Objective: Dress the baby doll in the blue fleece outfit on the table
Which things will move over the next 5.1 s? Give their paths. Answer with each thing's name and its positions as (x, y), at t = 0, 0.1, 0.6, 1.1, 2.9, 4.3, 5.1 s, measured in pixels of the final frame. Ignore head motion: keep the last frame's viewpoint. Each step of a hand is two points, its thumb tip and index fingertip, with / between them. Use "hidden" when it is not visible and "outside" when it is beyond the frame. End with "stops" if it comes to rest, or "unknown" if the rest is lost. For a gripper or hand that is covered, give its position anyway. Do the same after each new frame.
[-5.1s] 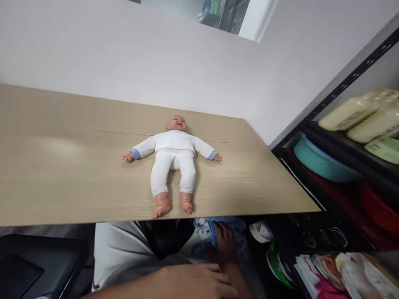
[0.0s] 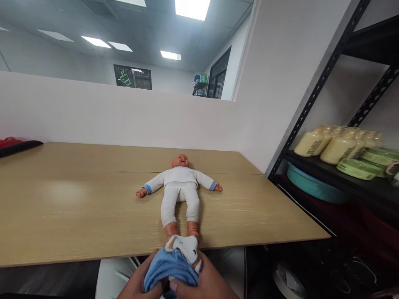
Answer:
blue fleece overalls: (171, 266) (169, 263) (173, 253) (172, 252) (176, 218) (187, 233) (183, 217)
left hand: (166, 278)/(168, 252) (164, 277)/(168, 254) (160, 255)/(167, 230) (164, 235)/(167, 224) (165, 201)/(170, 197) (194, 224)/(197, 224) (185, 203)/(190, 200)
right hand: (172, 288)/(168, 252) (173, 278)/(170, 240) (188, 260)/(179, 230) (188, 252)/(176, 225) (179, 194)/(175, 199) (200, 245)/(197, 234) (194, 210)/(192, 215)

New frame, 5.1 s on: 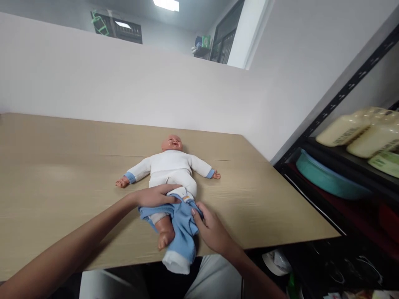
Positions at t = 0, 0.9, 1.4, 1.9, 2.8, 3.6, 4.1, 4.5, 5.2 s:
baby doll in white clothes: (171, 169) (164, 162) (166, 163) stops
blue fleece overalls: (178, 219) (174, 207) (176, 202) (174, 202) (172, 199) (180, 188) (178, 187) (179, 185) (174, 187)
left hand: (181, 202)/(187, 196) (172, 193)/(176, 184) (169, 201)/(173, 183) (170, 198)/(175, 180) (169, 189)/(169, 174) (170, 178)/(172, 177) (172, 177)/(170, 177) (173, 178)/(173, 172) (151, 189)/(150, 191)
right hand: (192, 211)/(189, 214) (186, 214)/(180, 197) (187, 203)/(186, 198) (187, 200)/(183, 194) (183, 200)/(182, 189) (191, 179)/(187, 178) (186, 176)/(183, 175) (189, 175)/(187, 174) (181, 173)/(183, 172)

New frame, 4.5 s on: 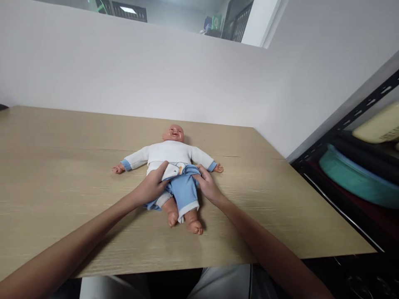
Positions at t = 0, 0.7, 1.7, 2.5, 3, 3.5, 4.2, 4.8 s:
baby doll in white clothes: (170, 158) (169, 158) (170, 150) (170, 152) (172, 158) (172, 158) (168, 158) (168, 158)
blue fleece overalls: (181, 184) (175, 188) (172, 169) (172, 171) (175, 176) (174, 176) (172, 173) (169, 171)
left hand: (174, 177)/(174, 169) (148, 190)/(148, 191) (157, 153)/(158, 156) (158, 167)/(162, 164) (154, 164)/(157, 167) (151, 165)/(150, 165) (152, 163)/(156, 163) (152, 162)/(154, 162)
right hand: (191, 174)/(190, 172) (183, 172)/(186, 170) (186, 154)/(185, 155) (193, 163)/(186, 165) unknown

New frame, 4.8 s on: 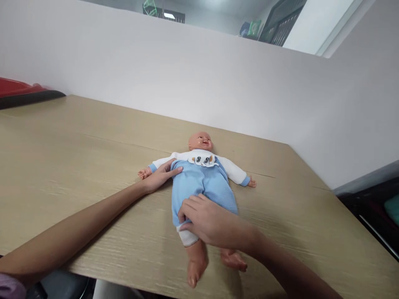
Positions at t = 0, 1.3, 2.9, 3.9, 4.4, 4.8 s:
baby doll in white clothes: (199, 169) (199, 169) (188, 177) (201, 172) (211, 172) (214, 173)
blue fleece overalls: (202, 184) (202, 184) (188, 196) (198, 193) (208, 193) (215, 197)
left hand: (184, 170)/(184, 168) (179, 162)/(177, 167) (160, 150)/(161, 152) (181, 151)/(182, 150) unknown
right hand: (179, 231)/(182, 227) (175, 241)/(180, 241) (184, 162)/(181, 162) (195, 155)/(197, 156) (209, 155)/(211, 155) (207, 156)/(211, 153)

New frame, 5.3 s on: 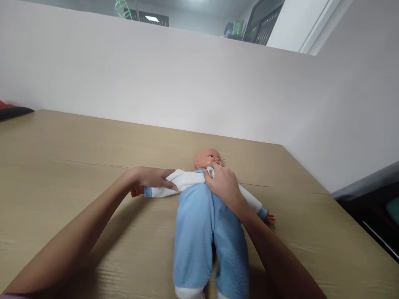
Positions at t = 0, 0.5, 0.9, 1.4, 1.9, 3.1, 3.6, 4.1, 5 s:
blue fleece overalls: (209, 223) (206, 220) (206, 226) (205, 225) (204, 224) (203, 221) (204, 218) (205, 216) (210, 219)
left hand: (176, 191)/(175, 181) (181, 183)/(183, 172) (189, 190)/(183, 196) (232, 204)/(232, 198) (235, 204)/(238, 203) (226, 182)/(224, 177) (219, 174)/(223, 172) (217, 174)/(222, 172) (220, 182)/(219, 174)
right hand: (207, 170)/(210, 171) (202, 172)/(206, 178) (242, 208)/(238, 205) (261, 217)/(263, 203) (235, 206)/(230, 198) unknown

